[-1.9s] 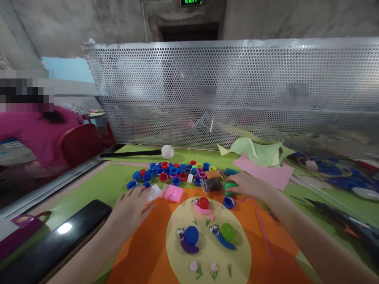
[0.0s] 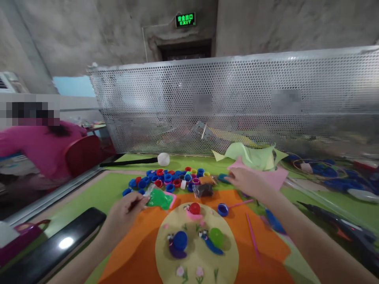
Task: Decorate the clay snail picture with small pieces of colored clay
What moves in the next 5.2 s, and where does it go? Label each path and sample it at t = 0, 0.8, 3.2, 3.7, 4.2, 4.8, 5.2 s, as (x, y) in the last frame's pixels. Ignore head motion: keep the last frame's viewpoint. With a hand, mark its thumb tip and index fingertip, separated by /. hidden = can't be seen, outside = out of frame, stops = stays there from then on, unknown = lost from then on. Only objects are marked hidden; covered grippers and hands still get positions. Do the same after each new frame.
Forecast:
bag of green clay: (159, 198) (183, 251) (174, 190) stops
bag of purple clay: (248, 192) (248, 192) (243, 192) (237, 184) (211, 202) (180, 218) (185, 234)
left hand: (149, 200)/(141, 212) (166, 235)/(156, 249) unknown
right hand: (218, 177)/(221, 178) (175, 230)/(174, 238) (250, 196)/(248, 190) (239, 187)/(238, 183) (217, 202)/(214, 201) (200, 255)/(213, 264) (196, 263)/(208, 271)

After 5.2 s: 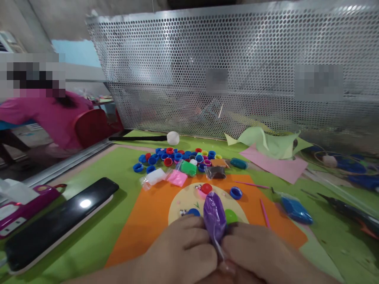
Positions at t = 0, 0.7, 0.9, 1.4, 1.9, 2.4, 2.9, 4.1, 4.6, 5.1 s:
bag of purple clay: (214, 216) (216, 231) (223, 234) (227, 246) (222, 249) (222, 252) (226, 237) hidden hidden (317, 262)
small piece of purple clay: hidden hidden hidden hidden hidden hidden (184, 201) (198, 213) (201, 229) (199, 211)
left hand: (233, 273)/(219, 271) (202, 238)/(204, 261) (195, 228)/(190, 249) (203, 237)/(206, 238) (196, 237)/(204, 252) (190, 235)/(200, 240) (178, 200)/(187, 196) (193, 214)/(195, 216) (195, 221)/(190, 227) (196, 207)/(197, 213)
right hand: (219, 242)/(230, 251) (218, 247)/(214, 211) (221, 243)/(220, 220) (217, 251)/(218, 231) (218, 254)/(218, 239) (222, 261)/(217, 235) (226, 245)/(223, 222) unknown

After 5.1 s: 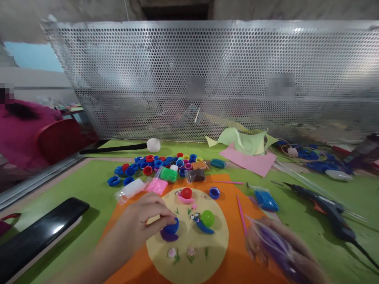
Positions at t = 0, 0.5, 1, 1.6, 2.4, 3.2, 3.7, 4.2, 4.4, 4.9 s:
bag of purple clay: (275, 248) (252, 238) stops
left hand: (171, 215)/(173, 222) (205, 199)/(199, 200) (210, 204)/(204, 203) (211, 206)/(208, 207) (205, 206)/(218, 188) (208, 206)/(219, 181) (209, 205)/(218, 178) (206, 204)/(219, 187) (206, 203)/(220, 189) (201, 205)/(222, 189)
right hand: (278, 243)/(249, 226) (256, 238)/(239, 230) (258, 234)/(241, 234) (254, 235)/(239, 228) (254, 236)/(239, 227) (256, 233)/(240, 228) (253, 236)/(238, 232) (254, 236)/(239, 235) (253, 236)/(240, 236) (256, 236)/(240, 232)

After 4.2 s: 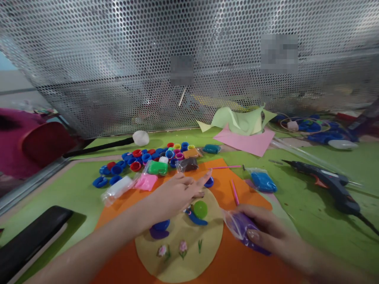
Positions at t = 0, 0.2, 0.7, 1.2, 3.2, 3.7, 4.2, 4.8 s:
bag of purple clay: (244, 230) (244, 230) (245, 230) (238, 233) (204, 168) (211, 167) (194, 189) (175, 240)
left hand: (196, 196)/(209, 176) (196, 196)/(210, 179) (190, 199)/(211, 179) (215, 234)/(221, 211) unknown
right hand: (245, 230)/(231, 226) (244, 230)/(232, 227) (247, 230)/(232, 223) (236, 233)/(224, 225) (198, 174)/(204, 163) (207, 154)/(213, 165) (194, 173)/(200, 187) (178, 219)/(169, 241)

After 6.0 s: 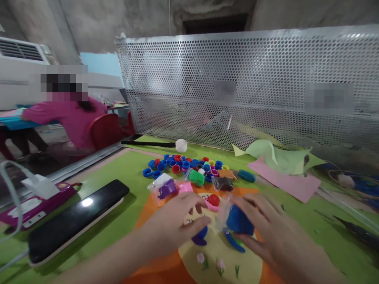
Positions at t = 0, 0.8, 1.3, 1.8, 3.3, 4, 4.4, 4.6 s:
bag of blue clay: (238, 219) (229, 232) (241, 255) (244, 255) (245, 259) (252, 252) (252, 255) (250, 257)
left hand: (205, 215)/(204, 212) (234, 249)/(211, 260) (215, 249)/(206, 260) (225, 250)/(221, 246) (221, 247)/(221, 260) (213, 231)/(214, 230) (213, 241)/(223, 238) (220, 251)/(224, 258)

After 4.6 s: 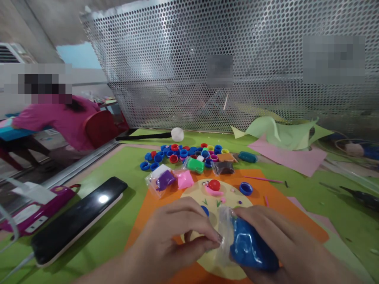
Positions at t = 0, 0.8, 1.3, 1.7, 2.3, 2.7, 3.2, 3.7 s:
bag of blue clay: (249, 244) (241, 250) (240, 251) (263, 174) (262, 175) (259, 177) stops
small piece of blue clay: hidden hidden hidden hidden (194, 194) (189, 188) hidden hidden
left hand: (217, 241)/(220, 248) (216, 246)/(219, 261) (211, 248)/(217, 258) (187, 188)/(192, 185) (194, 194)/(195, 196) (188, 187)/(187, 190) (194, 195)/(192, 196) (192, 189)/(189, 198)
right hand: (256, 240)/(232, 220) (255, 244)/(229, 228) (253, 247)/(227, 227) (249, 177)/(254, 165) (250, 177)/(256, 171) stops

